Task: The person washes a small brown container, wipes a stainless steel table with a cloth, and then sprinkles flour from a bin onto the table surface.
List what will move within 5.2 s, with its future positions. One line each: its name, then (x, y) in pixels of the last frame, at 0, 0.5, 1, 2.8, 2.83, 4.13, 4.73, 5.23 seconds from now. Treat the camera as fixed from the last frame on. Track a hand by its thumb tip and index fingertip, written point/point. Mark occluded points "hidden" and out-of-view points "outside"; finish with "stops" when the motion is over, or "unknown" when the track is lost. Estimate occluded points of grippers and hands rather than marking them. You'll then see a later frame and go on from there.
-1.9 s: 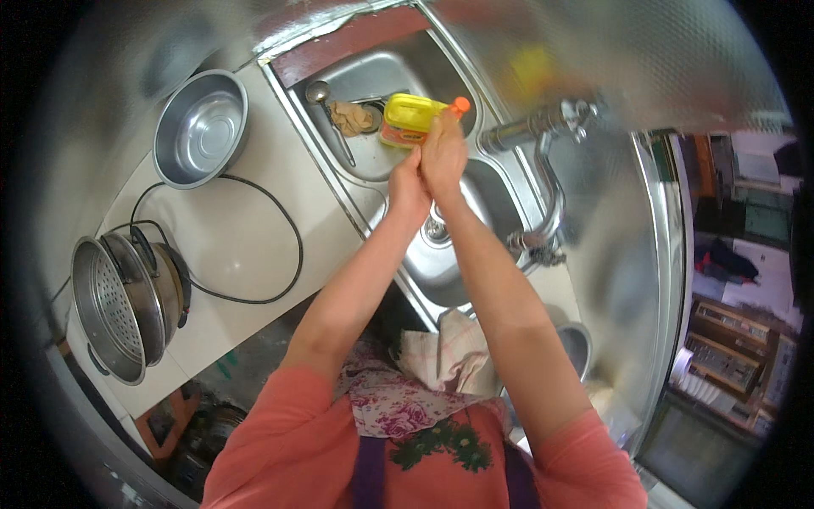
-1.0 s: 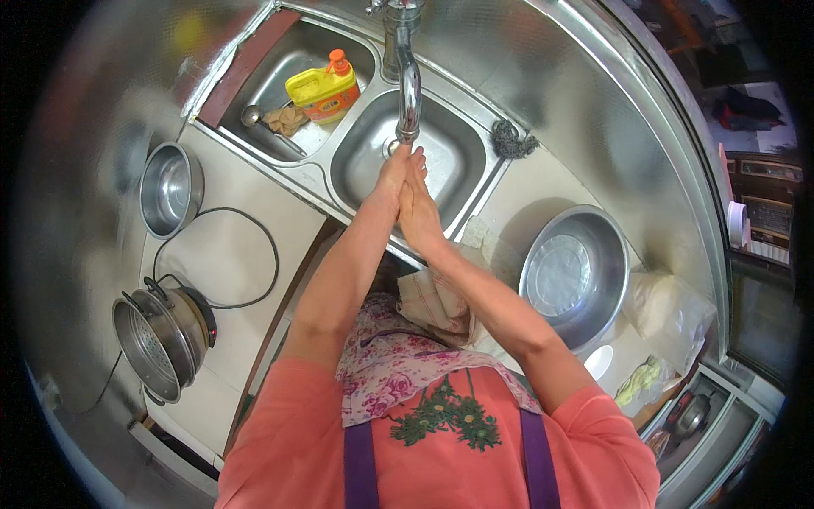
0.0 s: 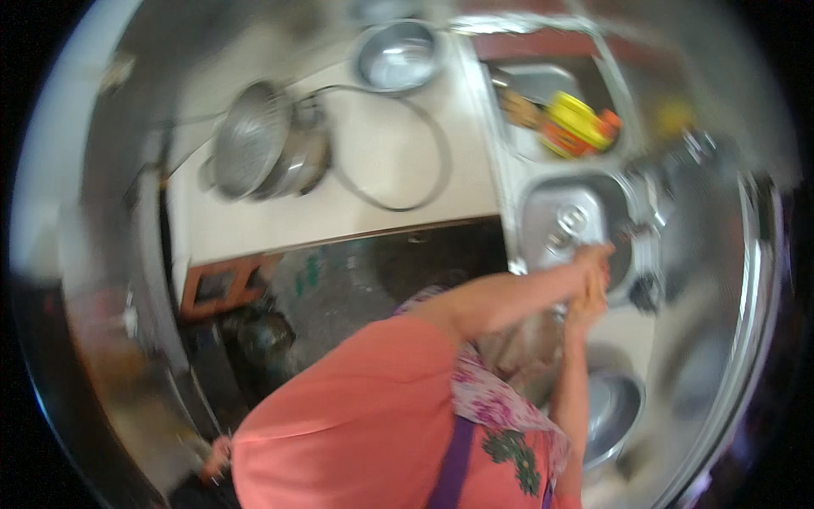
left hand: (612, 250)/(602, 264) (623, 248)/(623, 271) (583, 254)/(574, 263) (617, 250)/(598, 270) (616, 250)/(597, 269) (610, 277)/(612, 278) (604, 263)/(603, 272) (602, 268)/(615, 282)
right hand: (580, 281)/(586, 265) (611, 270)/(612, 260) (544, 274)/(548, 263) (596, 282)/(598, 264) (596, 283)/(597, 265) (602, 293)/(605, 271) (608, 299)/(605, 280) (605, 285)/(601, 281)

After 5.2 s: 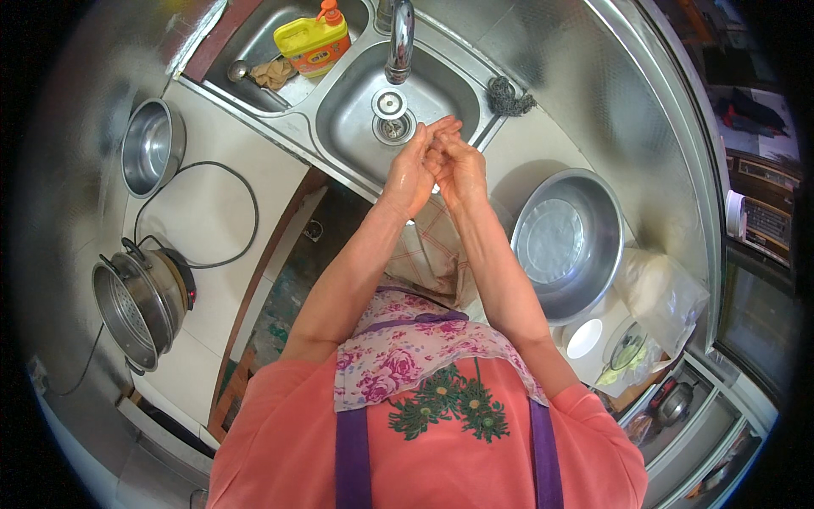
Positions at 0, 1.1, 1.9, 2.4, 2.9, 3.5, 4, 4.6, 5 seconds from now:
left hand: (422, 124)/(452, 122) (412, 117)/(422, 135) (404, 94)/(412, 124) (401, 105)/(404, 124) (314, 49)/(332, 41) (315, 28)/(329, 24) (368, 105)/(388, 99) (415, 113)/(422, 112) (400, 103)/(421, 104)
right hand: (447, 133)/(440, 133) (420, 166)/(416, 138) (419, 137)/(412, 127) (407, 148)/(398, 136) (358, 28)/(344, 7) (348, 21)/(331, 4) (369, 90)/(381, 80) (403, 125)/(407, 103) (414, 143)/(410, 131)

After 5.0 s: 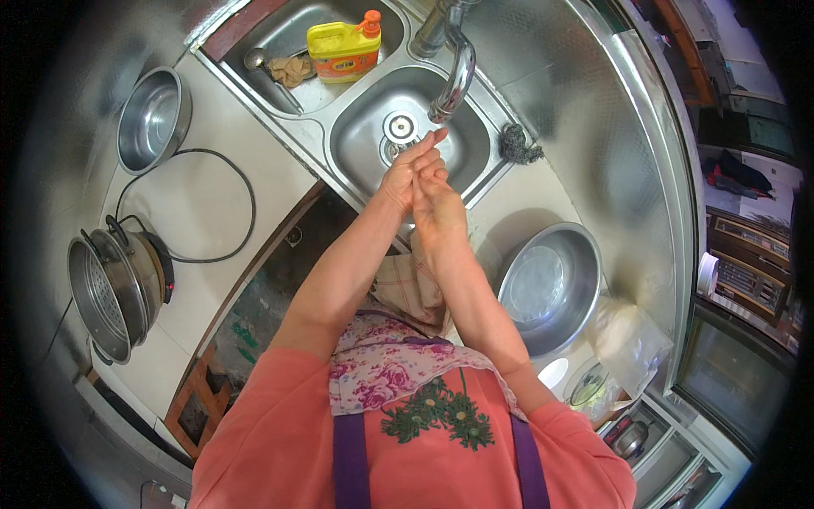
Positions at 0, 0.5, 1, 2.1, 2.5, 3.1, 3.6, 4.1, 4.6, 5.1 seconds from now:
left hand: (427, 136)/(446, 141) (445, 143)/(439, 155) (458, 141)/(457, 154) (434, 153)/(452, 150) (409, 122)/(419, 126) (414, 108)/(437, 111) (425, 114)/(432, 124) (426, 133)/(431, 139) (444, 158)/(447, 141) (424, 126)/(419, 120)
right hand: (429, 177)/(427, 164) (432, 193)/(423, 174) (446, 160)/(444, 147) (472, 119)/(474, 130) outside (436, 116)/(430, 110) (417, 154)/(412, 147) (415, 145)/(417, 139) (425, 124)/(425, 127) (418, 124)/(417, 137)

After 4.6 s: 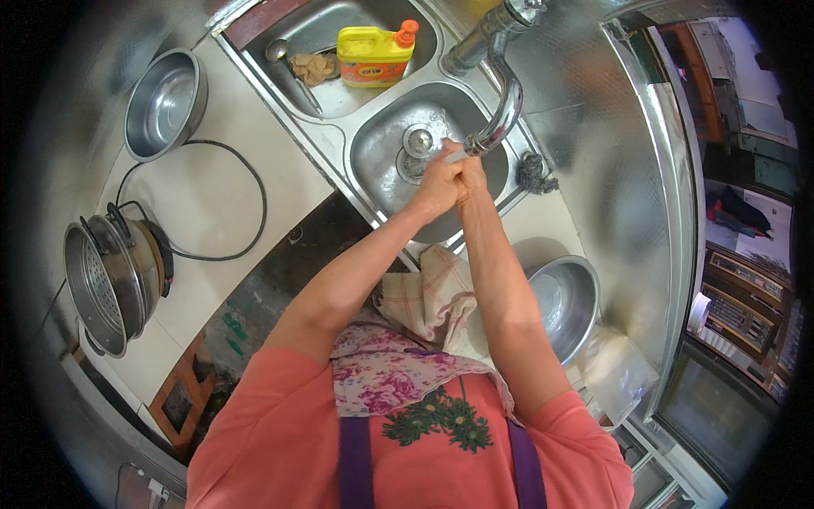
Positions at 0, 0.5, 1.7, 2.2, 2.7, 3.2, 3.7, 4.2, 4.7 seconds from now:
beige cloth with red stripes: (427, 296) (427, 296) (427, 296) (427, 296) (427, 296) (436, 296) (454, 407) (461, 472) (451, 476)
left hand: (462, 181)/(466, 164) (447, 148)/(441, 139) (443, 129)/(448, 145) (445, 134)/(456, 135) (441, 175)/(442, 172) (434, 251)/(431, 247) (458, 455)/(455, 451) (525, 480)/(527, 484) (489, 475)/(508, 456)
right hand: (446, 144)/(446, 147) (439, 142)/(435, 155) (450, 169)/(445, 163) (560, 37)/(565, 20) (547, 142)/(545, 137) (441, 322)/(443, 308) (447, 379)/(442, 362) (476, 465)/(488, 460) (481, 465)/(492, 461)

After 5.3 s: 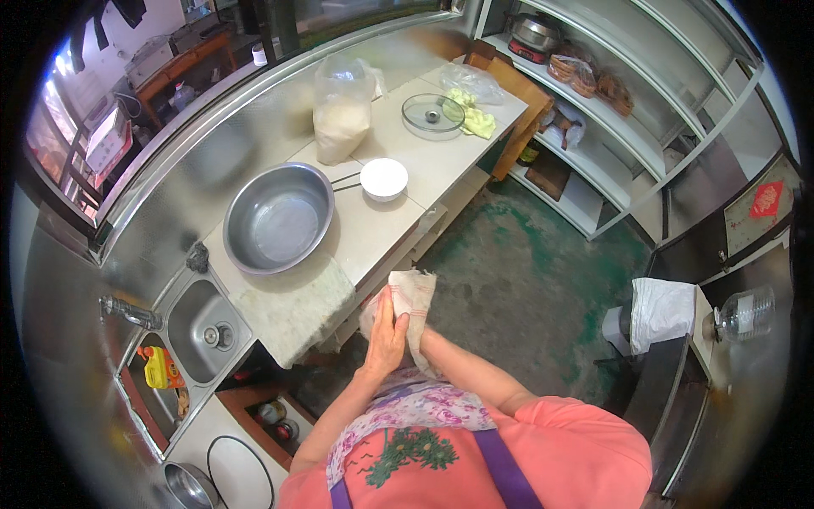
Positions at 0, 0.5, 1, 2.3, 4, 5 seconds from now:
beige cloth with red stripes: (407, 309) (378, 323) (346, 345) (310, 289) hidden hidden
left hand: (403, 315)/(384, 287) (343, 312)/(365, 302) (320, 337)/(336, 335) (444, 287)/(434, 270) (663, 232)/(659, 232) (647, 194)/(641, 196)
right hand: (390, 293)/(380, 286) (357, 330)/(349, 324) (361, 366)/(359, 343) (537, 311)/(535, 321) (655, 277)/(653, 280) (676, 216)/(676, 220)

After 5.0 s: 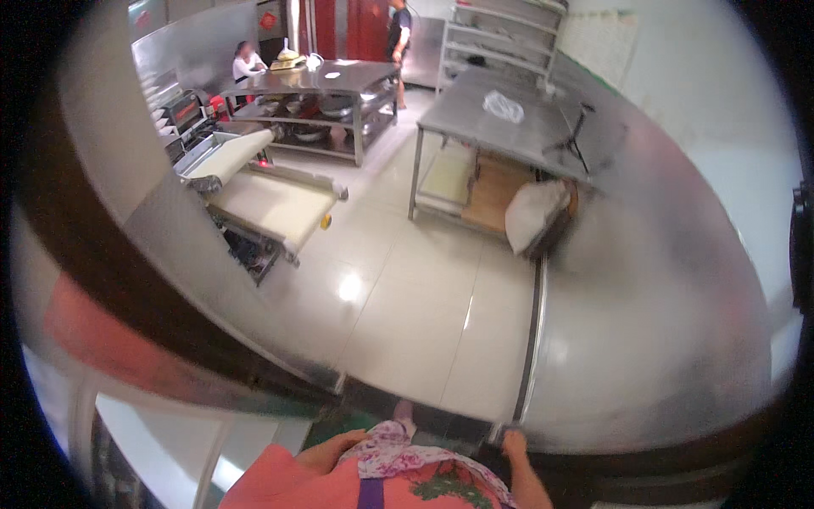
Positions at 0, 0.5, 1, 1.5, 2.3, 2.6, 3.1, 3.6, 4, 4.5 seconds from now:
left hand: (371, 433)/(364, 429) (416, 315)/(409, 318) (403, 241)/(395, 248) (378, 161)/(375, 167) (327, 156)/(328, 159) (324, 124)/(323, 128) (353, 124)/(352, 128) (338, 101)/(333, 101) (366, 78)/(362, 75) (389, 79)/(386, 75)
right hand: (498, 438)/(499, 444) (478, 315)/(479, 323) (445, 193)/(444, 197) (414, 152)/(417, 158) (350, 83)/(349, 81) (345, 78)/(345, 77) (338, 81)/(337, 80) (377, 74)/(376, 73) (408, 94)/(408, 96) (394, 94)/(397, 101)

